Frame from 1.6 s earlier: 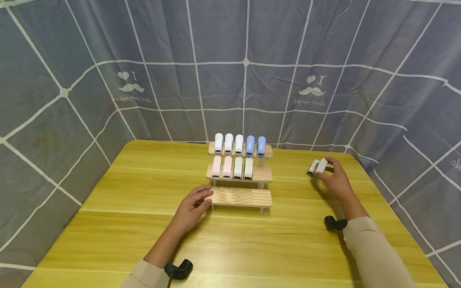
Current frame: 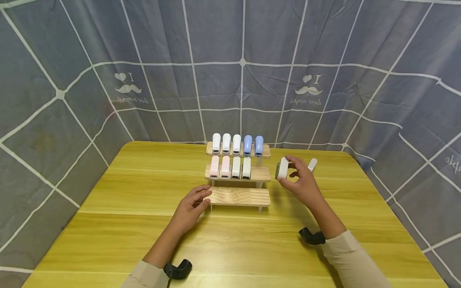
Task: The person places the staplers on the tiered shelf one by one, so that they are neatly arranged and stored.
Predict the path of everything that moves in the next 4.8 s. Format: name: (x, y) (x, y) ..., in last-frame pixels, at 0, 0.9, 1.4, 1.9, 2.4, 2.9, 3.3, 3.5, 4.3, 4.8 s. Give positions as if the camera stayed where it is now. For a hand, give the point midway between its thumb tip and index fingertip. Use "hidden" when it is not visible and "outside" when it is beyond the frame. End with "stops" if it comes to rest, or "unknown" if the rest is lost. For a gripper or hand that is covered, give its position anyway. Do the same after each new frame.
small white stapler: (282, 170) (261, 171) (257, 170) stops
right hand: (280, 168) (258, 171) (254, 171) (253, 170) (254, 171) (254, 171) (254, 170) (254, 170) (278, 168) (306, 165)

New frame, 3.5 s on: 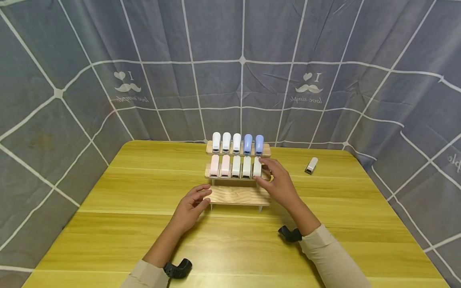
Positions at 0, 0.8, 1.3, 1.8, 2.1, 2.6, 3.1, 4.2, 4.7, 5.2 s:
small white stapler: (311, 166) (311, 166) (310, 166) (312, 165) (311, 165) (311, 165) (311, 165) (307, 161) (303, 160) (295, 161)
right hand: (254, 169) (278, 167) (306, 164) (310, 162) (310, 163) (310, 164) (310, 164) (306, 159) (302, 158) (294, 161)

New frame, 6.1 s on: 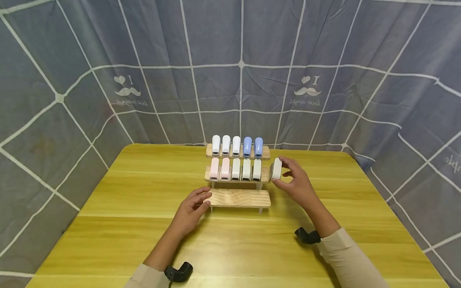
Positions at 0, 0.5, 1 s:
small white stapler: (277, 170) (269, 170) (267, 170)
right hand: (274, 169) (266, 170) (263, 169)

